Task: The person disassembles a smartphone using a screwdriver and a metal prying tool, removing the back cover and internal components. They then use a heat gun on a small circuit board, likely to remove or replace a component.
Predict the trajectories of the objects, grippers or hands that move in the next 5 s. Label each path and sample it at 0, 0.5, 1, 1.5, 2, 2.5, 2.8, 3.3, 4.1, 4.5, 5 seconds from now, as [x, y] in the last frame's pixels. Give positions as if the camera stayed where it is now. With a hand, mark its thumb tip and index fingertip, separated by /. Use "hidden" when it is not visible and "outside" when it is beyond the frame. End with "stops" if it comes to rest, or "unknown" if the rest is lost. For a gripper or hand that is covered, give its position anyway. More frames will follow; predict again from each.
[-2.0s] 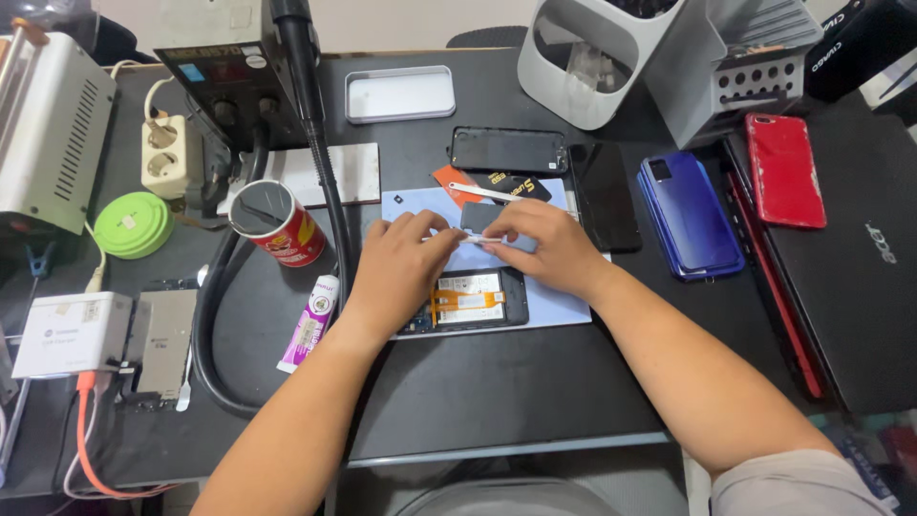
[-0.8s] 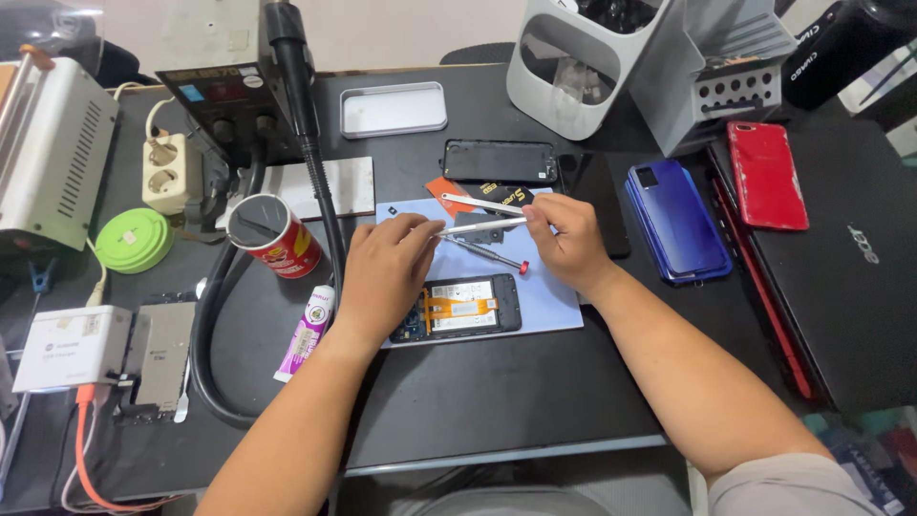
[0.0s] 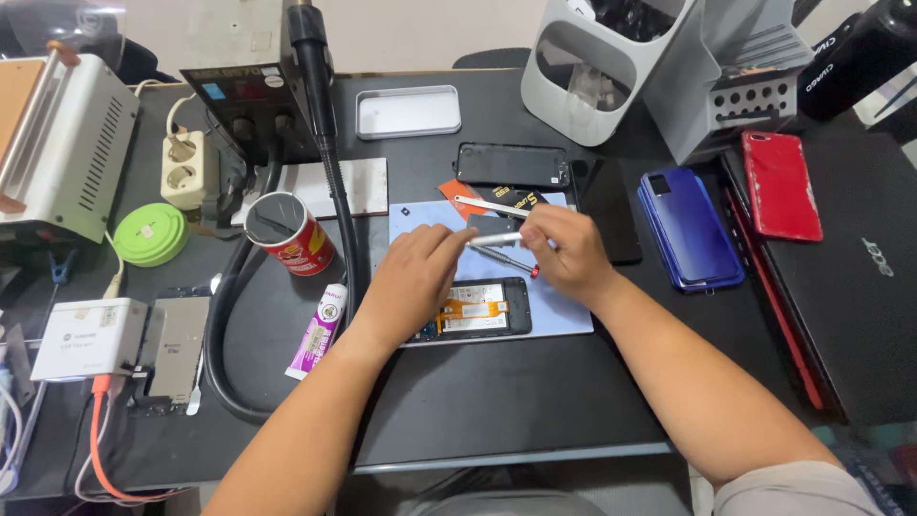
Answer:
slim silver screwdriver: [484, 241] [440, 211] [445, 232] [442, 232] [449, 247] [453, 251] [453, 256] [452, 255] [452, 255] [460, 250] [458, 250]
red-capped precision screwdriver: [504, 258] [486, 255] [495, 269] stops
left hand: [453, 260]/[469, 230] [417, 237]/[421, 214] [422, 248]/[433, 231] [419, 246]/[429, 231] [426, 259]/[440, 244] [430, 264]/[445, 249] [444, 268]/[450, 236] [400, 486]/[393, 480] [410, 399]/[411, 373] [478, 275]/[460, 241] [452, 257]/[454, 240]
right hand: [520, 231]/[530, 236] [499, 267]/[511, 256] [499, 276]/[501, 268] [513, 239]/[520, 229] [518, 229]/[525, 219] [515, 233]/[522, 224] [517, 232]/[524, 223] [528, 230]/[534, 208] [524, 233]/[529, 215] [519, 240]/[523, 228] [518, 262]/[524, 251]

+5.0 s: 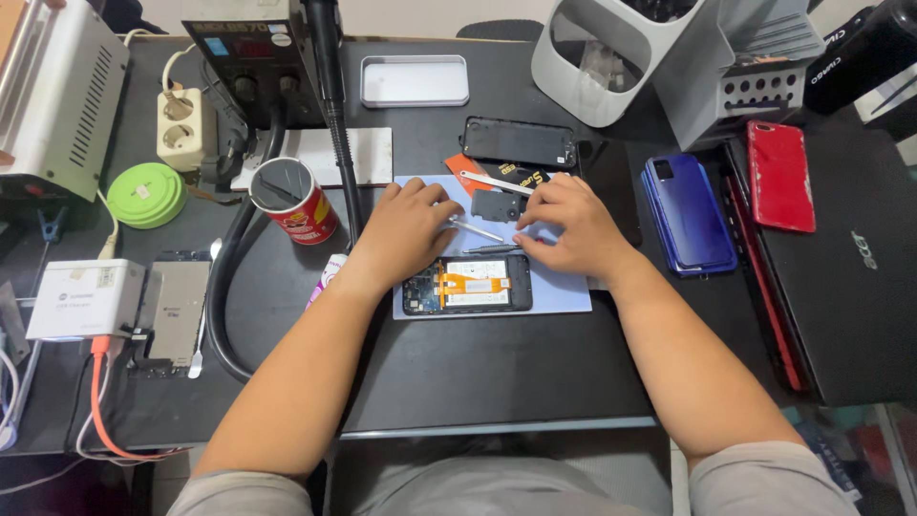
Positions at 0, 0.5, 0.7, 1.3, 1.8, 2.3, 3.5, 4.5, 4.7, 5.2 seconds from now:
opened smartphone with orange flex cable: [466, 284] [466, 284] [466, 284] [466, 284] [466, 284] [466, 284] [466, 284] [474, 288] [470, 289] [420, 231]
red-capped precision screwdriver: [496, 248] [496, 240] [496, 230] [491, 233] [487, 234] [489, 233] [500, 206] [530, 184] [465, 218] [530, 250]
small black speaker cover: [520, 282] [520, 282] [520, 282] [520, 282] [520, 282] [520, 282] [520, 282] [520, 282] [516, 282] [417, 163]
left hand: [454, 232]/[457, 214] [449, 222]/[451, 207] [443, 221]/[446, 205] [406, 195]/[417, 180] [407, 194]/[423, 178] [421, 213]/[437, 195] [464, 241]/[456, 212] [475, 326]/[477, 257] [469, 324]/[473, 257] [439, 220]/[436, 195]
right hand: [520, 240]/[526, 230] [516, 246]/[522, 237] [514, 241]/[524, 232] [511, 241]/[515, 233] [509, 242]/[512, 235] [508, 243]/[511, 235] [522, 213]/[528, 209] [552, 192]/[541, 182] [525, 233]/[509, 216] [515, 230]/[515, 211]

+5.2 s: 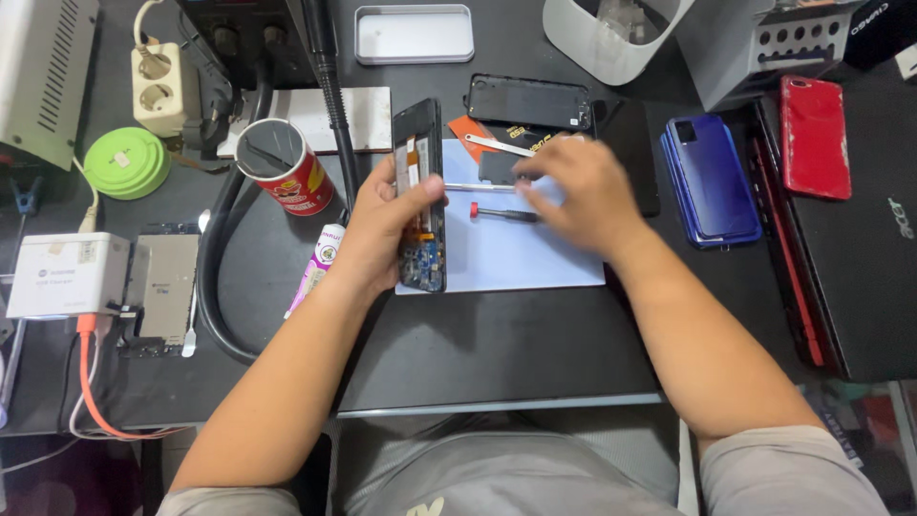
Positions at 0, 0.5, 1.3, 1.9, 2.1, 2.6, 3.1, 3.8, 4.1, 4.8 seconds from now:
opened smartphone with orange flex cable: [420, 196] [454, 222] [475, 236] [473, 249] [473, 255] [471, 258] [471, 261] [464, 248] [462, 243] [470, 233]
long metal tweezers: [504, 146] [573, 127] [644, 158] [619, 177] [612, 133] [597, 129] [592, 133] [544, 185] [589, 141] [596, 118]
small black speaker cover: [415, 119] [463, 155] [495, 185] [501, 199] [505, 208] [506, 208] [511, 224] [490, 197] [524, 147] [538, 143]
small blue charging circuit board: hidden hidden hidden hidden hidden hidden [498, 199] [482, 179] [484, 182] [495, 173]
blue phone motherboard: [420, 264] [447, 283] [458, 294] [444, 304] [442, 309] [440, 314] [450, 318] [446, 304] [446, 300] [448, 290]
left hand: [441, 184]/[437, 155] [476, 205]/[464, 168] [504, 236]/[486, 196] [505, 252]/[485, 214] [505, 259]/[491, 215] [507, 260]/[494, 215] [508, 254]/[494, 174] [485, 215]/[475, 158] [483, 211]/[468, 152] [467, 226]/[464, 175]
right hand: [524, 195]/[524, 174] [578, 145]/[576, 139] [557, 175]/[565, 166] [543, 200]/[545, 189] [546, 190]/[545, 182] [547, 184]/[546, 175] [551, 175]/[546, 164] [515, 219]/[541, 193] [540, 178]/[561, 157] [557, 166]/[576, 170]

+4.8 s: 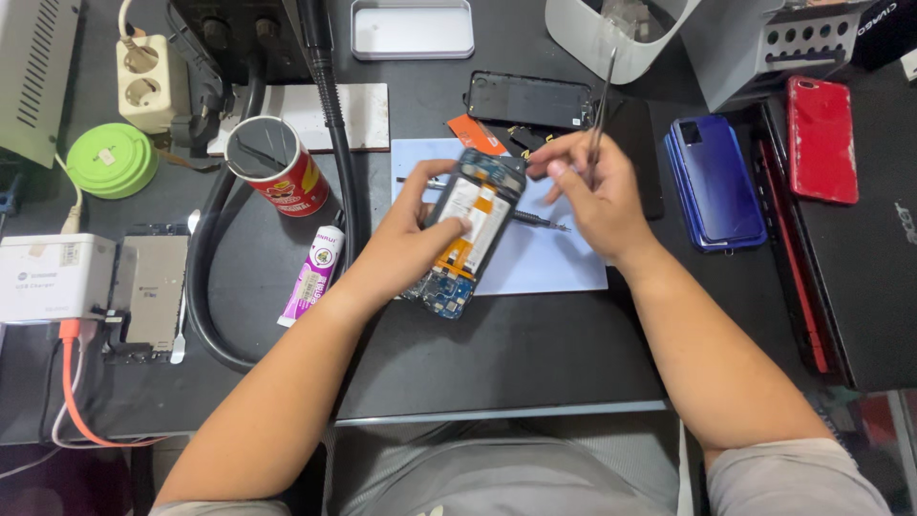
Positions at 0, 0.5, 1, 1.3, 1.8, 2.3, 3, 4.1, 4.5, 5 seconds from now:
opened smartphone with orange flex cable: [467, 234] [491, 171] [447, 196] [451, 198] [484, 149] [486, 153] [486, 156] [486, 158] [481, 158] [443, 202]
long metal tweezers: [600, 118] [633, 116] [559, 134] [558, 141] [592, 137] [589, 133] [594, 134] [595, 138] [595, 144] [535, 211]
small blue charging circuit board: [493, 172] [562, 167] [483, 260] [480, 261] [495, 222] [500, 223] [503, 223] [504, 227] [496, 230] [461, 271]
blue phone motherboard: [444, 292] [426, 172] [419, 139] [429, 142] [486, 90] [485, 99] [486, 102] [486, 101] [479, 99] [432, 148]
left hand: [464, 227]/[460, 174] [434, 188]/[441, 147] [454, 221]/[402, 140] [455, 215]/[396, 131] [479, 225]/[485, 202] [475, 233]/[489, 207] [470, 241]/[486, 210] [482, 233]/[488, 210] [479, 211]/[471, 186] [452, 186]/[401, 127]
right hand: [557, 165]/[576, 169] [571, 155]/[598, 161] [514, 211]/[539, 195] [508, 217]/[537, 196] [517, 200]/[553, 185] [518, 198]/[553, 181] [520, 196]/[555, 182] [523, 196]/[559, 183] [521, 205]/[556, 190] [486, 257]/[520, 233]

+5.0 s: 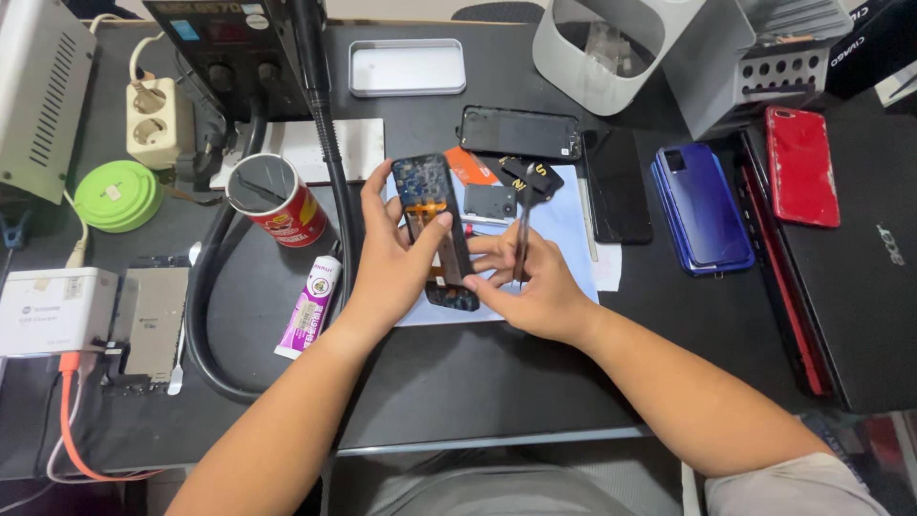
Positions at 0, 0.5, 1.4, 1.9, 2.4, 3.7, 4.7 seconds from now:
opened smartphone with orange flex cable: [434, 231] [433, 236] [424, 247] [443, 229] [358, 199] [401, 213] [403, 220]
long metal tweezers: [521, 238] [520, 244] [496, 271] [540, 207] [482, 317] [529, 156] [463, 147]
small blue charging circuit board: [453, 297] [461, 295] [467, 331] [471, 351] [468, 352] [491, 234] [491, 234]
blue phone motherboard: [423, 181] [409, 189] [401, 206] [423, 181] [323, 156] [382, 161] [384, 169]
black phone back cover: [520, 133] [520, 133] [520, 133] [520, 133] [520, 133] [520, 133] [504, 117]
left hand: [442, 216]/[393, 162] [424, 212]/[426, 190] [403, 236]/[412, 212] [418, 211]/[423, 186] [356, 195]/[333, 160] [399, 207]/[380, 171] [399, 215]/[384, 177]
right hand: [476, 283]/[508, 259] [471, 284]/[486, 254] [466, 296]/[480, 272] [487, 261]/[518, 245] [481, 362]/[492, 319] [556, 180]/[556, 166] [493, 150]/[487, 142]

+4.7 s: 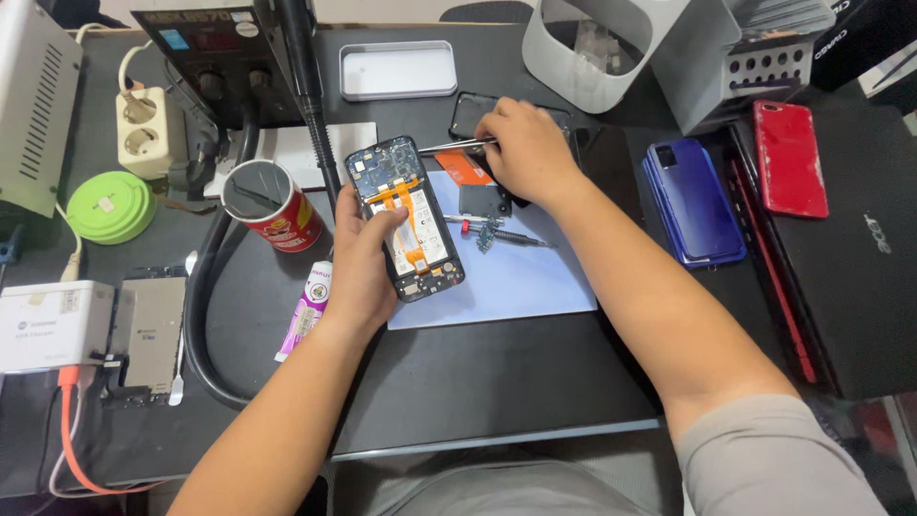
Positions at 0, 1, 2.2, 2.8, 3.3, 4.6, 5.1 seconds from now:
opened smartphone with orange flex cable: [404, 218] [450, 241] [437, 254] [445, 249] [458, 255] [456, 266] [463, 273]
blue phone motherboard: [384, 168] [446, 188] [426, 217] [440, 206] [464, 204] [503, 197] [509, 182]
black phone back cover: [502, 115] [521, 110] stops
left hand: [401, 213]/[384, 176] [445, 227]/[444, 198] [408, 235]/[421, 223] [432, 230]/[438, 208] [468, 243]/[469, 215] [470, 251]/[465, 223] [473, 254]/[472, 226]
right hand: [491, 147]/[485, 140] [468, 253]/[457, 225] [455, 285]/[458, 236] [462, 265]/[469, 215] [489, 238]/[483, 187] [492, 244]/[484, 229] [514, 202]/[520, 173]

